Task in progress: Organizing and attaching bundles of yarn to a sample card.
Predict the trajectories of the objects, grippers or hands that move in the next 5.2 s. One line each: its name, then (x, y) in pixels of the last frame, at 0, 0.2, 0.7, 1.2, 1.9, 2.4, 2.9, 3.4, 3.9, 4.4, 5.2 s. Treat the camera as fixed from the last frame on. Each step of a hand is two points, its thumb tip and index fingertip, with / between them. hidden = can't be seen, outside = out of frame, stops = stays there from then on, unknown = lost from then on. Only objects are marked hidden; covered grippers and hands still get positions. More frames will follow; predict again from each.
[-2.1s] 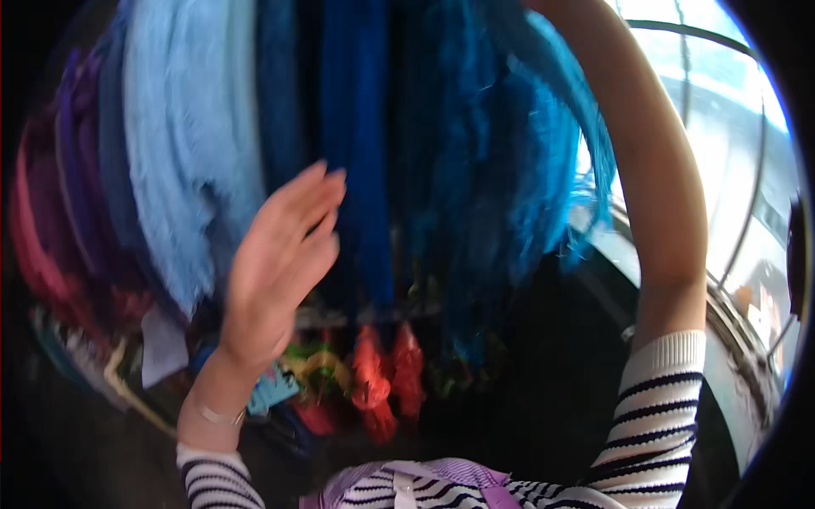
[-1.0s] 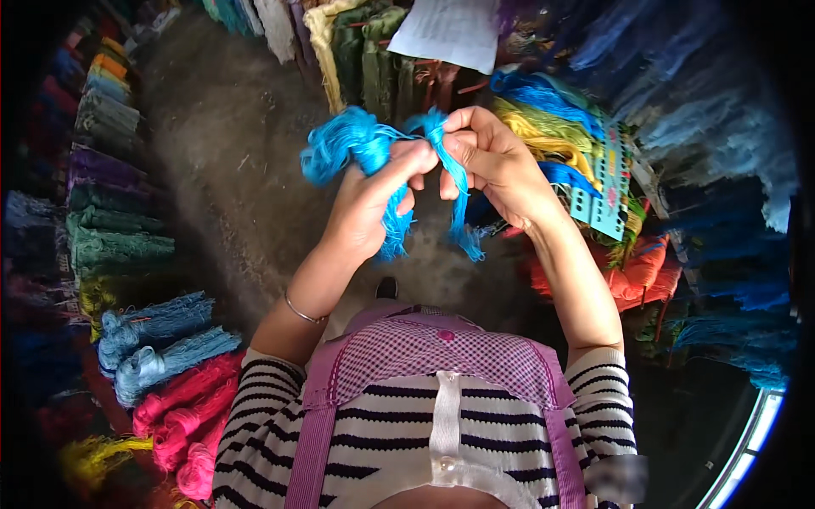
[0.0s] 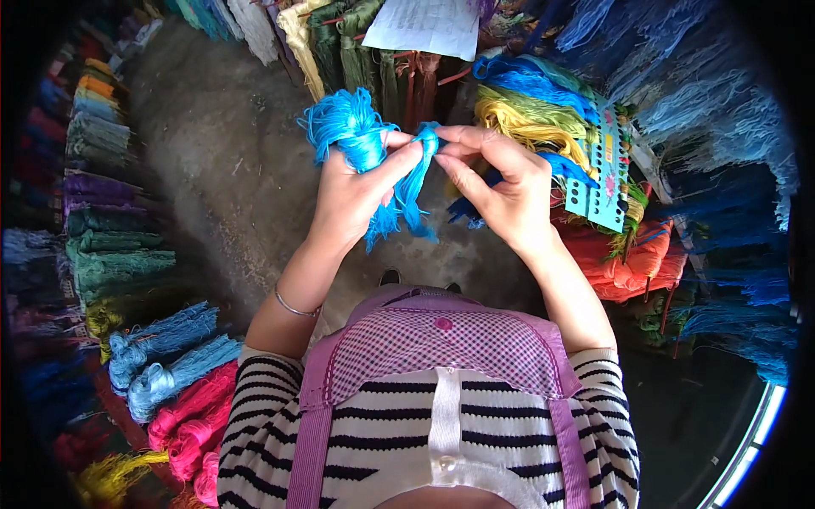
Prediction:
bright blue yarn skein: (359, 137) (372, 140) (317, 133) (361, 137) (415, 173) (438, 178) (438, 188) (437, 185) (399, 184) (408, 174) (411, 181)
left hand: (415, 152)/(416, 148) (430, 155)/(430, 149) (351, 122)/(359, 134) (351, 106)/(399, 90) (424, 155)/(431, 143) (430, 167)/(431, 139) (427, 181)/(424, 167) (406, 162)/(417, 166) (362, 169)/(357, 179) (419, 195)/(408, 154) (389, 149)/(388, 137)
right hand: (448, 161)/(448, 134) (460, 161)/(462, 149) (519, 129)/(513, 133) (438, 147)/(420, 121) (443, 180)/(434, 140) (464, 177)/(465, 147) (455, 191)/(457, 170) (461, 172)/(467, 156) (480, 178)/(474, 173) (430, 166)/(433, 161) (427, 133)/(429, 144)

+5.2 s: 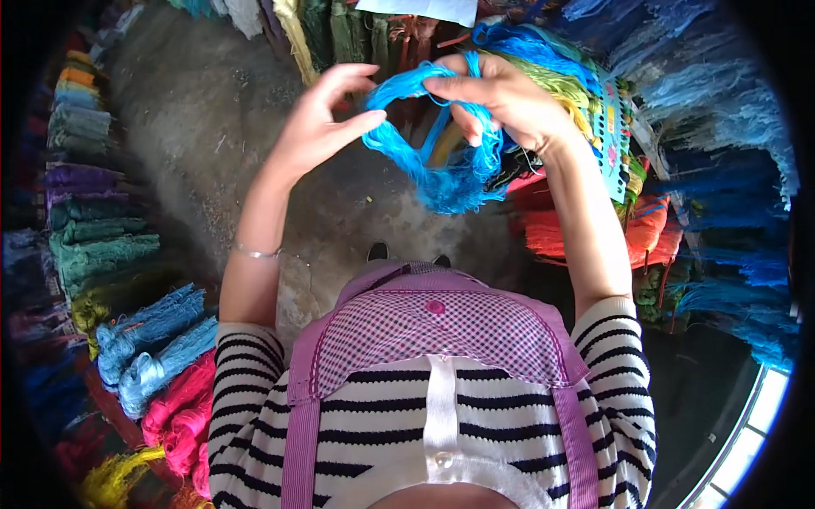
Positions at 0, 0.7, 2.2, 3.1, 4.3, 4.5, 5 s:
bright blue yarn skein: (414, 140) (428, 137) (185, 141) (205, 143) (406, 144) (378, 123) (334, 85)
left hand: (390, 107)/(388, 96) (409, 7)/(480, 66) (58, 103)/(68, 84) (184, 81)/(196, 85) (406, 61)/(433, 96) (364, 25)/(388, 43) (306, 5)/(322, 6)
right hand: (435, 89)/(435, 102) (411, 107)/(401, 114) (440, 213)/(446, 221) (584, 279)/(576, 286) (517, 188)/(514, 195) (503, 183)/(498, 186) (612, 170)/(607, 166)

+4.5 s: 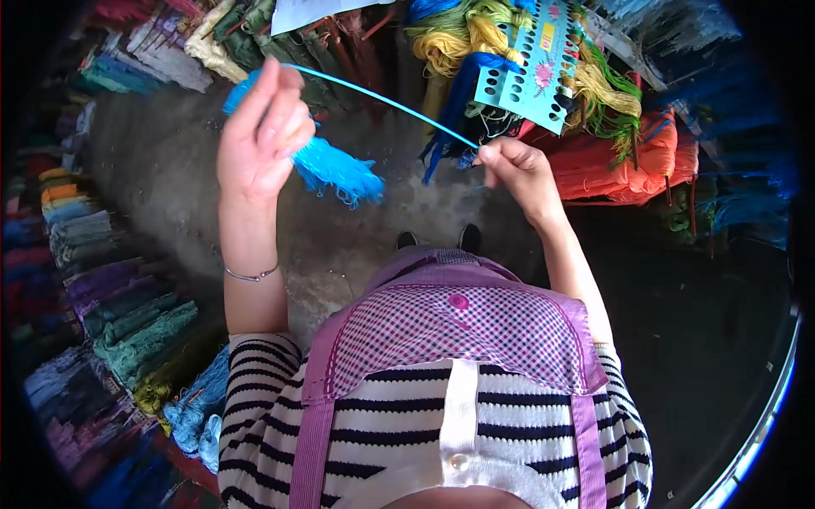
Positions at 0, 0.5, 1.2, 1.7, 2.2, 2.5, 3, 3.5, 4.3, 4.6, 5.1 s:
bright blue yarn skein: (318, 159) (270, 131) (475, 120) (398, 132) (378, 160) (391, 157) (395, 158) (400, 165) (398, 168) (389, 165) (397, 170)
turquoise sample card with yarn attached: (530, 70) (587, 60) (595, 82) (588, 83) stops
left hand: (260, 68)/(287, 78) (205, 72)/(218, 67) (480, 40)/(496, 48) (339, 74)/(425, 70) (417, 132)/(430, 124) (421, 137)/(435, 128) (433, 130)/(447, 111) (414, 117)/(444, 113) (396, 116)/(448, 114) (423, 139)/(434, 134) (416, 121)/(442, 118)
right hand: (487, 153)/(484, 156) (599, 99)/(593, 96) (610, 124)/(595, 127) (495, 149)/(476, 153) (448, 154)/(438, 143) (462, 150)/(452, 142) (465, 142)/(456, 136) (486, 132)/(475, 131) (445, 154)/(432, 151) (455, 154)/(446, 144) (466, 124)/(455, 139)

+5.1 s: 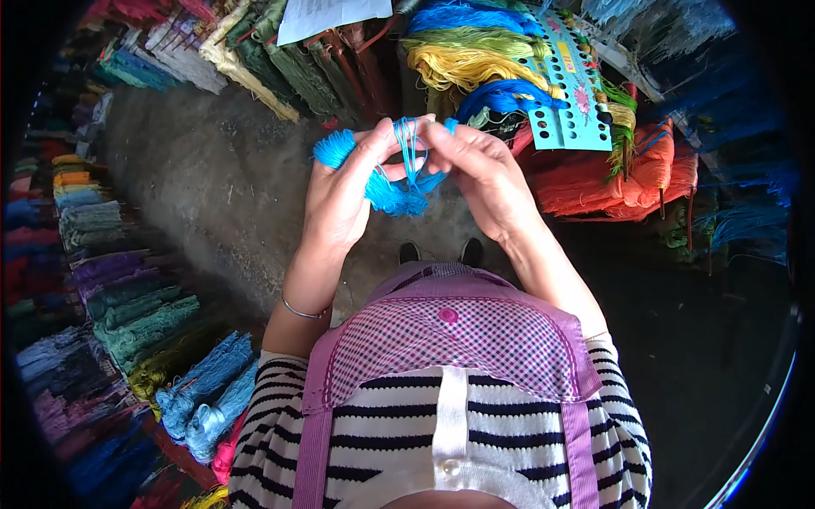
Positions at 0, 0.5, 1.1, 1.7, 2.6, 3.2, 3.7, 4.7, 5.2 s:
bright blue yarn skein: (374, 176) (371, 178) (365, 178) (377, 179) (385, 172) (382, 168) (394, 164) (398, 182) (397, 183)
left hand: (392, 130)/(419, 128) (338, 109)/(404, 116) (347, 112)/(399, 125) (375, 133)/(404, 138) (392, 127)/(414, 125) (378, 143)/(390, 141) (413, 188)/(439, 113) (377, 131)/(429, 122) (397, 149)/(421, 147)
right hand: (441, 133)/(432, 148) (453, 125)/(437, 131) (433, 151)/(424, 151) (426, 165)/(421, 162) (419, 158)/(412, 152) (460, 129)/(442, 124) (444, 133)/(423, 149) (461, 136)/(448, 149) (436, 172)/(433, 164)

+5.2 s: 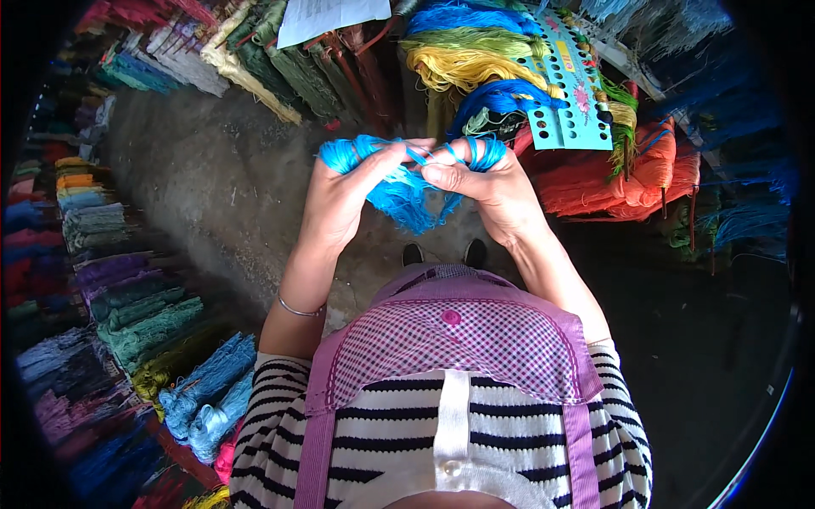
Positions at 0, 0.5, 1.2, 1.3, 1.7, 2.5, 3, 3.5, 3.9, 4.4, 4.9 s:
bright blue yarn skein: (395, 185) (395, 181) (404, 176) (409, 181) (406, 184) (408, 187) (409, 185) (413, 181) stops
left hand: (394, 151)/(419, 148) (391, 149)/(409, 149) (354, 120)/(430, 114) (376, 131)/(437, 127) (405, 153)/(423, 146) (405, 152)/(426, 144) (414, 159)/(425, 144) (418, 160)/(429, 140) (406, 145)/(426, 137) (409, 156)/(420, 139) (411, 144)/(428, 129)
right hand: (433, 173)/(431, 165) (459, 148)/(452, 144) (450, 149)/(431, 157) (431, 167)/(423, 168) (437, 166)/(433, 165) (433, 171)/(427, 165) (441, 174)/(438, 166) (456, 161)/(449, 154) (435, 162)/(431, 155) (444, 158)/(443, 151) (432, 154)/(432, 155)

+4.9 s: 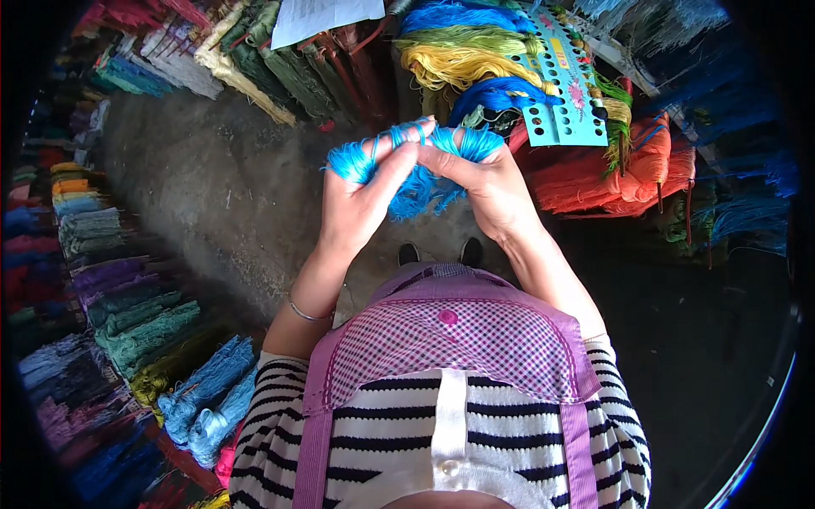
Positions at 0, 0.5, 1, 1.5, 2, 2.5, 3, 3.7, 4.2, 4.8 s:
bright blue yarn skein: (407, 176) (437, 203) (458, 191) (415, 235) (374, 215) (226, 173) (323, 186) (425, 207) (358, 171) (401, 168)
thin bright blue yarn bundle: hidden hidden hidden hidden hidden (579, 270) (585, 218) (597, 179) (525, 201) (490, 206)
left hand: (407, 142)/(424, 127) (260, 152)/(254, 172) (298, 123)/(302, 146) (362, 209)/(348, 230) (269, 167)/(264, 190) (133, 166)/(139, 165) (353, 164)/(374, 175) (437, 193)/(443, 204) (394, 172)/(421, 147) (439, 209)/(464, 173)
right hand: (427, 153)/(428, 154) (603, 192)/(606, 218) (625, 215)/(620, 228) (505, 271)/(509, 287) (535, 257)/(542, 262) (633, 275)/(637, 285) (659, 201)/(649, 186) (753, 152)/(739, 132) (556, 208)/(551, 177) (494, 234)/(502, 184)

